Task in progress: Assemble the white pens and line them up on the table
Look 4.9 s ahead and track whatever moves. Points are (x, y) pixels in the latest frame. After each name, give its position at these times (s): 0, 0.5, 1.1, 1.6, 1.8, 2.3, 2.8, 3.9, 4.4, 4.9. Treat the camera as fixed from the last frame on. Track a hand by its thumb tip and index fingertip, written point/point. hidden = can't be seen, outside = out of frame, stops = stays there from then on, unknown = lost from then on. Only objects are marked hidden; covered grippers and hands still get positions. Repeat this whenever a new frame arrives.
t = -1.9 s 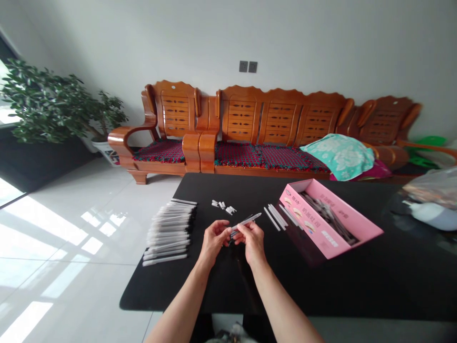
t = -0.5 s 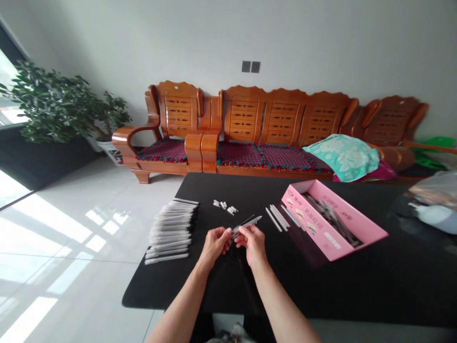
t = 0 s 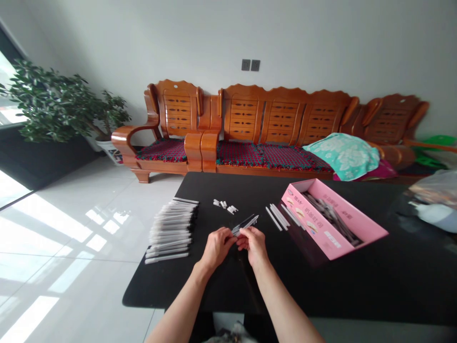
white pen: (246, 227) (255, 227) (252, 229) (233, 231) (231, 231) (242, 226) (244, 226) (232, 231) stops
left hand: (235, 238)/(233, 244) (218, 231)/(221, 230) (226, 234)/(231, 235) (217, 221)/(219, 220) (216, 221)/(218, 220) (222, 228)/(225, 228) (229, 213)/(233, 209) (219, 218)/(222, 219) (223, 220)/(225, 219) (223, 216)/(225, 218)
right hand: (240, 229)/(242, 231) (251, 229)/(252, 232) (247, 232)/(248, 234) (240, 236)/(236, 241) (237, 237)/(235, 242) (246, 230)/(244, 235) (248, 231)/(245, 235) (241, 237)/(238, 242) (238, 237)/(236, 243) unknown

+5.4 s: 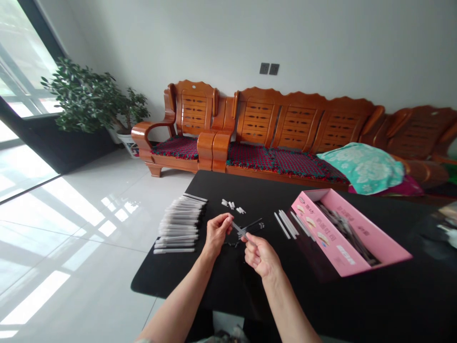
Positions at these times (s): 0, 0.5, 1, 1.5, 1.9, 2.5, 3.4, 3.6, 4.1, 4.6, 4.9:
white pen: (241, 232) (242, 232) (169, 224) hidden hidden hidden hidden hidden hidden hidden hidden
white pen: (281, 225) (281, 225) (281, 225) (281, 225) (280, 222) (263, 227) (264, 228) (263, 228) (269, 228) (276, 220) (276, 220)
left hand: (233, 218)/(234, 218) (233, 216)/(236, 216) (167, 211)/(166, 210) (164, 218)/(163, 218) unknown
right hand: (246, 231)/(245, 240) (245, 233)/(241, 241) (257, 238)/(253, 240) (263, 238)/(259, 240) (283, 227)/(283, 229) (261, 230)/(261, 237) (260, 231)/(259, 237) (260, 231)/(259, 236) (265, 231)/(264, 235) (270, 222)/(270, 223) (269, 222)/(269, 224)

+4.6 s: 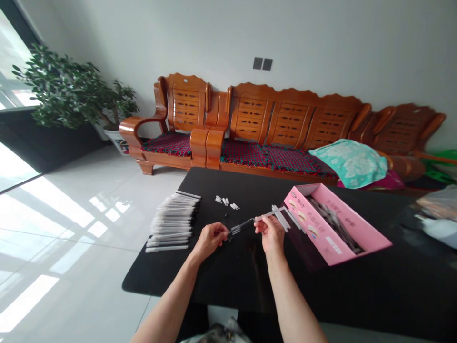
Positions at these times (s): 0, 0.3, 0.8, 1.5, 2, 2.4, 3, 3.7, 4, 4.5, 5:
white pen: (268, 214) (268, 214) (258, 217) (256, 225) stops
left hand: (227, 234)/(227, 235) (229, 235)/(229, 236) (235, 233)/(235, 233) (215, 216)/(217, 212) (219, 219)/(219, 217) (228, 223)/(228, 222) (234, 224)/(234, 225) (235, 225)/(234, 226) (237, 226)/(234, 225) (237, 227)/(236, 225) (234, 221)/(236, 225)
right hand: (263, 216)/(263, 218) (261, 217)/(261, 218) (252, 220)/(253, 221) (252, 229)/(253, 227) (252, 229)/(253, 228) (250, 227)/(251, 225) (245, 224)/(248, 221) stops

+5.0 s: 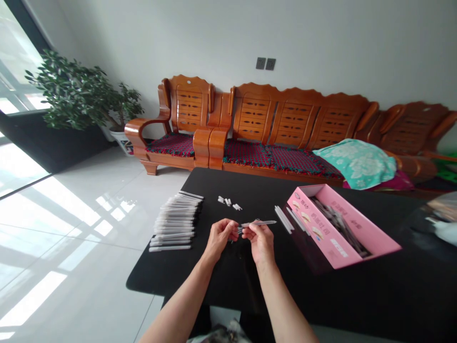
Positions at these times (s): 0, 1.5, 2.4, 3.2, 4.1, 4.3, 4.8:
left hand: (236, 222)/(238, 226) (240, 229)/(239, 230) (240, 227)/(238, 228) (241, 227)/(237, 232) (225, 210)/(227, 200) (223, 205)/(226, 195) (222, 215)/(226, 206)

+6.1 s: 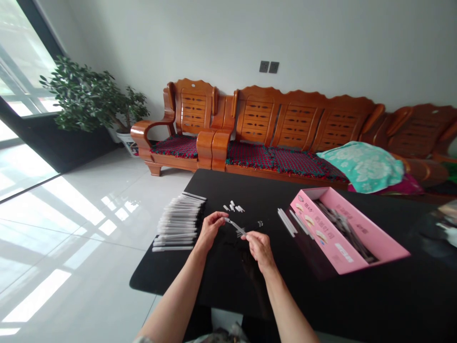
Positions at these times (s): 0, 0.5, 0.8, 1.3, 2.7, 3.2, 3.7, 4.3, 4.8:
white pen: (239, 229) (239, 230) (239, 230) (239, 229) (167, 219) hidden hidden hidden hidden
white pen: hidden hidden hidden hidden (284, 219) (274, 227) (270, 227) (269, 227) (280, 222)
left hand: (226, 218)/(228, 216) (228, 216)/(230, 217) (230, 218)/(231, 216) (231, 214)/(234, 212) (163, 213)/(161, 210) (215, 215)/(216, 213) (242, 232)/(242, 230) (241, 231)/(243, 230) (235, 232)/(237, 233)
right hand: (247, 234)/(243, 239) (245, 235)/(241, 239) (245, 235)/(240, 240) (243, 229)/(240, 238) (282, 227)/(281, 228) (274, 229)/(277, 234) (268, 228)/(269, 235) (268, 228)/(269, 235) (275, 222)/(275, 225)

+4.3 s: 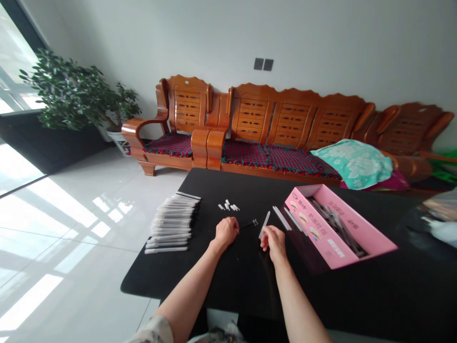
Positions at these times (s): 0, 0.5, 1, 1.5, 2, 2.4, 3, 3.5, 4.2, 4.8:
white pen: (264, 225) (274, 219) (269, 219) (264, 224) (259, 229) (258, 230) (258, 231) (255, 228) stops
left hand: (236, 230)/(238, 229) (230, 231)/(232, 232) (232, 232)/(233, 233) (227, 219)/(227, 217) (222, 217)/(226, 211) (232, 242)/(232, 238) (234, 226)/(235, 224) (234, 227)/(235, 226) (238, 229)/(236, 229) (233, 224)/(235, 229)
right hand: (263, 226)/(264, 233) (269, 220)/(269, 223) (264, 219)/(264, 222) (262, 224)/(261, 224) (257, 231)/(255, 231) (257, 231)/(255, 230) (255, 231)/(254, 229) (249, 228)/(250, 226) stops

